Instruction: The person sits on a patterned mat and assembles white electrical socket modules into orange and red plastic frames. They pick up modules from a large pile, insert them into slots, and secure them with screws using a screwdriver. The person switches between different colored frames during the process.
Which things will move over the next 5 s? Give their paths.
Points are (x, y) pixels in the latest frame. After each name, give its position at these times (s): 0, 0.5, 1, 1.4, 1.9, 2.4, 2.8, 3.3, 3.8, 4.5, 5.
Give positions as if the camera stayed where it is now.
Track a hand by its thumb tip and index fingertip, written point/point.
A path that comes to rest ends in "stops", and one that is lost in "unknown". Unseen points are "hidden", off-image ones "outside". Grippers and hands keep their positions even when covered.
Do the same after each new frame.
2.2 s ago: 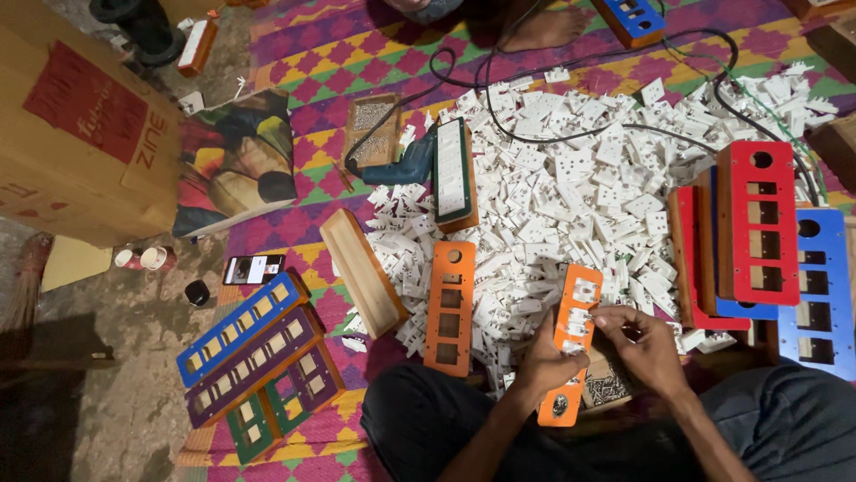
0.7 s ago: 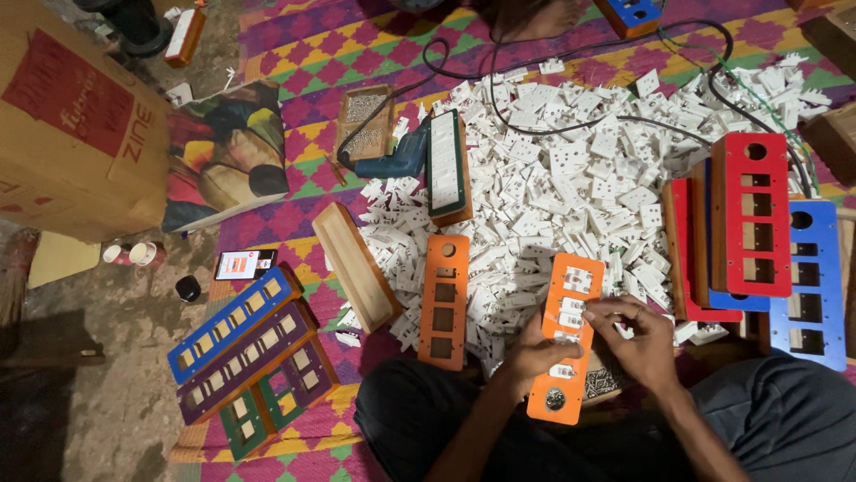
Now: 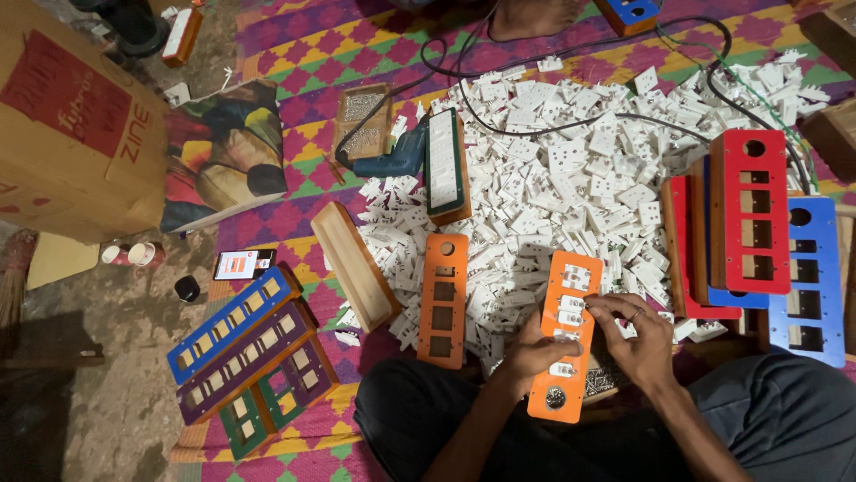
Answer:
left hand: (578, 347)/(575, 314) (576, 349)/(573, 304) (584, 351)/(580, 315) (579, 352)/(572, 317) (579, 344)/(577, 331) (572, 346)/(568, 314) (533, 302)/(567, 306) (529, 299)/(574, 307) (537, 299)/(581, 305) (534, 300)/(575, 299) (524, 295)/(561, 297)
right hand: (595, 311)/(593, 300) (591, 315)/(590, 303) (593, 316)/(595, 304) (588, 320)/(597, 308) (584, 321)/(585, 300) (585, 325)/(592, 308) (598, 332)/(597, 323) (600, 366)/(590, 351) (594, 295)/(588, 275) (618, 275)/(612, 241) (542, 394)/(546, 391)

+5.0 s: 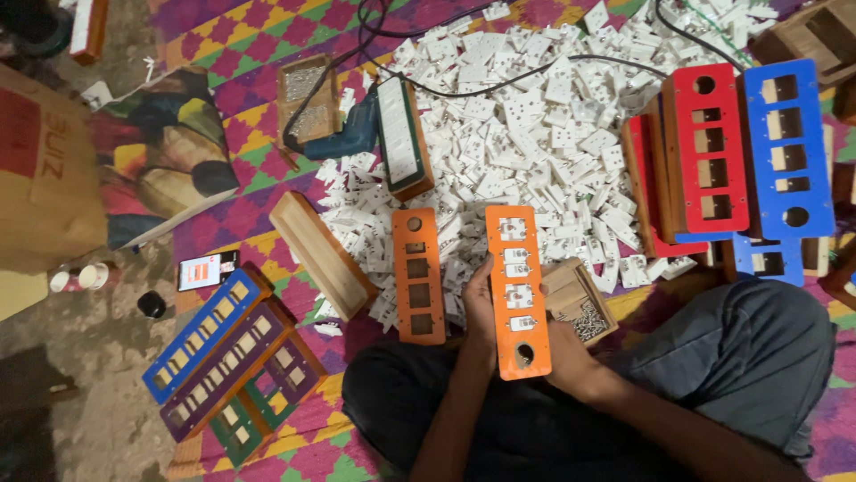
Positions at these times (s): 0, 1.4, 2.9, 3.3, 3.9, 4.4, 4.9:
orange faceplate fitted with white modules: (518, 292) (514, 325) (502, 322) (498, 324) (506, 315) (575, 314) (600, 301)
wooden switchboard box with orange sides: (819, 252) (819, 252) (819, 252) (819, 252) (819, 252) (819, 252) (832, 171)
left hand: (489, 259)/(525, 255) (522, 272)/(540, 264) (520, 274)/(507, 250) (524, 268)/(502, 243) (495, 262)/(523, 262) (516, 251)/(532, 256) (533, 263)/(537, 255)
right hand: (523, 351)/(526, 347) (562, 261)/(556, 257) (562, 252)/(542, 256) (561, 255)/(540, 260) (685, 218)/(678, 215) (819, 287)/(842, 280) (787, 251)/(799, 214)

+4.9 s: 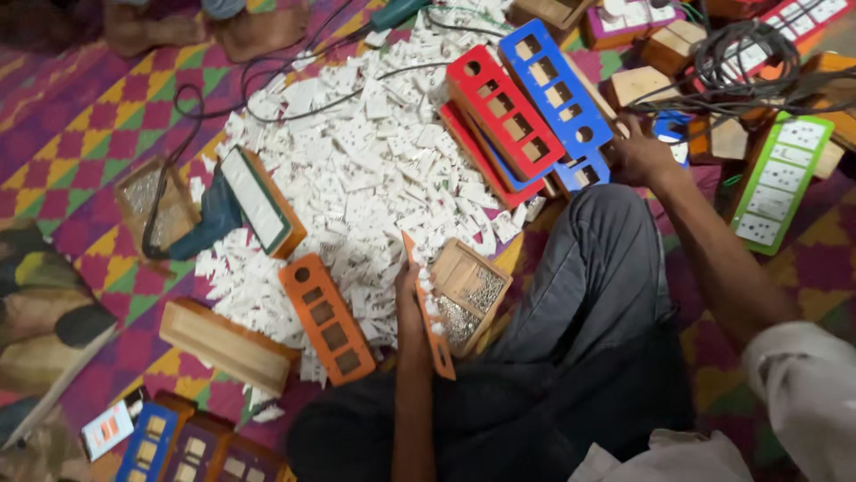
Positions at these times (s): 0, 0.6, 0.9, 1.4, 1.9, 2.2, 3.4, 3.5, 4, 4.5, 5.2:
orange faceplate fitted with white modules: (427, 303) (387, 298) (354, 308) (285, 315) (281, 311) (83, 164) stops
wooden switchboard box with orange sides: (598, 107) (644, 82) (587, 93) (382, 280) (399, 270) (213, 129) stops
red plastic faceplate: (504, 112) (504, 112) (504, 112) (504, 112) (504, 112) (504, 112) (462, 99) (480, 128) (504, 125) (491, 118) (493, 122)
deep wooden switchboard box: (494, 122) (494, 122) (494, 122) (494, 122) (494, 122) (494, 122) (446, 120) (461, 142) (483, 135) (485, 142) (485, 142)
left hand: (414, 274)/(419, 263) (379, 274)/(411, 265) (369, 275)/(398, 258) (374, 279)/(386, 266) (329, 300)/(354, 275) (358, 290)/(386, 275) (409, 280)/(420, 277) (409, 279)/(420, 277) (411, 279)/(426, 280) (417, 277)/(427, 277) (456, 287)/(434, 263)
right hand: (611, 174)/(606, 142) (672, 113)/(696, 117) (629, 143)/(651, 119) (425, 356)/(418, 286) (447, 263)/(449, 255) (354, 136)/(383, 100) (459, 142)/(471, 120) (473, 142)/(471, 137) (487, 162)/(507, 128) (478, 156)/(511, 103) (471, 172)/(503, 146)

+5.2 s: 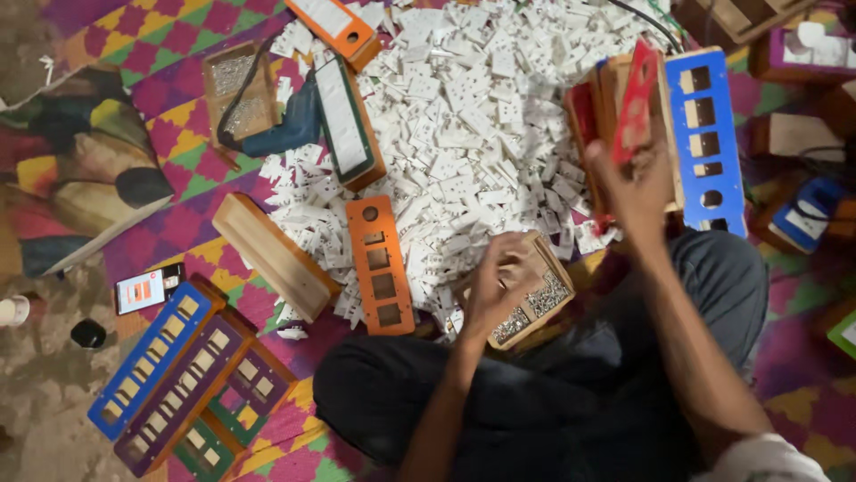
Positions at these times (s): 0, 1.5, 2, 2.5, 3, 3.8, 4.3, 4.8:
red plastic faceplate: (635, 107) (418, 205) (486, 195) (488, 195) (415, 201) (490, 193) (515, 190) (511, 198)
white socket module: hidden hidden (504, 257) (503, 257) (444, 254) (500, 251) (526, 250) (519, 246)
left hand: (536, 270)/(517, 238) (473, 247)/(453, 226) (516, 268)/(504, 241) (514, 266)/(502, 241) (459, 264)/(439, 245) (508, 263)/(498, 241) (540, 257)/(522, 229) (529, 260)/(519, 237)
right hand: (592, 154)/(631, 136) (526, 293)/(532, 286) (524, 254)/(512, 245) (527, 242)/(519, 238) (508, 306)/(498, 293) (527, 253)/(521, 250) (542, 247)/(533, 244) (543, 252)/(540, 240)

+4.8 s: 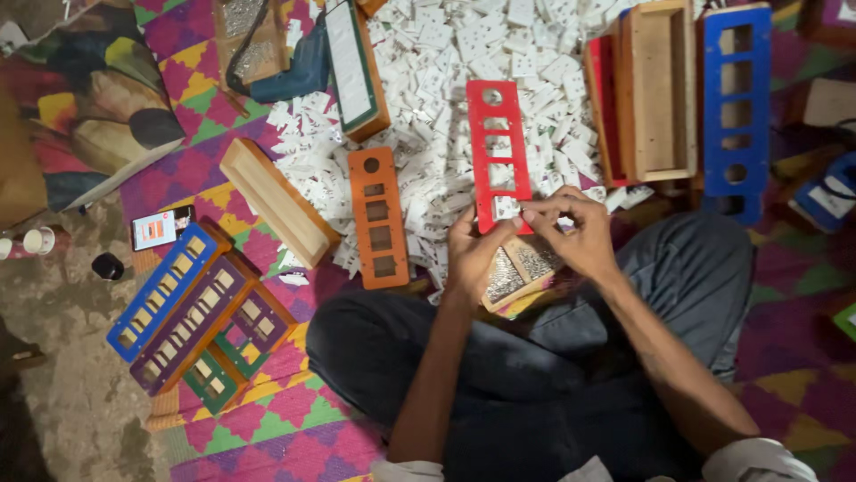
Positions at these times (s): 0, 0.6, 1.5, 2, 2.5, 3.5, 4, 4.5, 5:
red plastic faceplate: (499, 157) (483, 158) (491, 156) (493, 162) (506, 161) (488, 169) (482, 157) (479, 171) (487, 169)
white socket module: (507, 208) (494, 213) (498, 215) (497, 217) (502, 215) (494, 213) (488, 197) (490, 211) (497, 213)
left hand: (514, 222)/(506, 199) (501, 225)/(491, 203) (507, 227)/(497, 203) (505, 227)/(498, 205) (506, 227)/(501, 204) (503, 223)/(492, 199) (496, 211)/(466, 190) (498, 220)/(485, 195) (504, 224)/(487, 198)
right hand: (532, 216)/(530, 203) (516, 223)/(513, 201) (520, 217)/(520, 206) (520, 224)/(519, 212) (518, 224)/(520, 214) outside outside (506, 240)/(504, 202) (512, 236)/(519, 216)

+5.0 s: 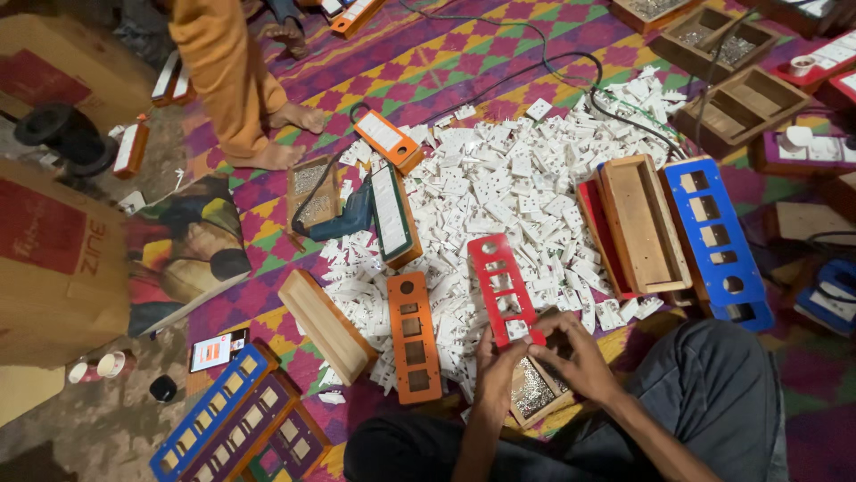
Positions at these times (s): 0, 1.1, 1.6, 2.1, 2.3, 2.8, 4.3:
red plastic faceplate: (506, 292) (504, 295) (508, 296) (477, 290) (476, 297) (480, 294) (497, 293)
left hand: (525, 340)/(508, 317) (528, 343)/(488, 317) (530, 338)/(513, 315) (502, 322)/(486, 315) (504, 327)/(490, 321) (510, 328)/(488, 313) (523, 329)/(503, 306)

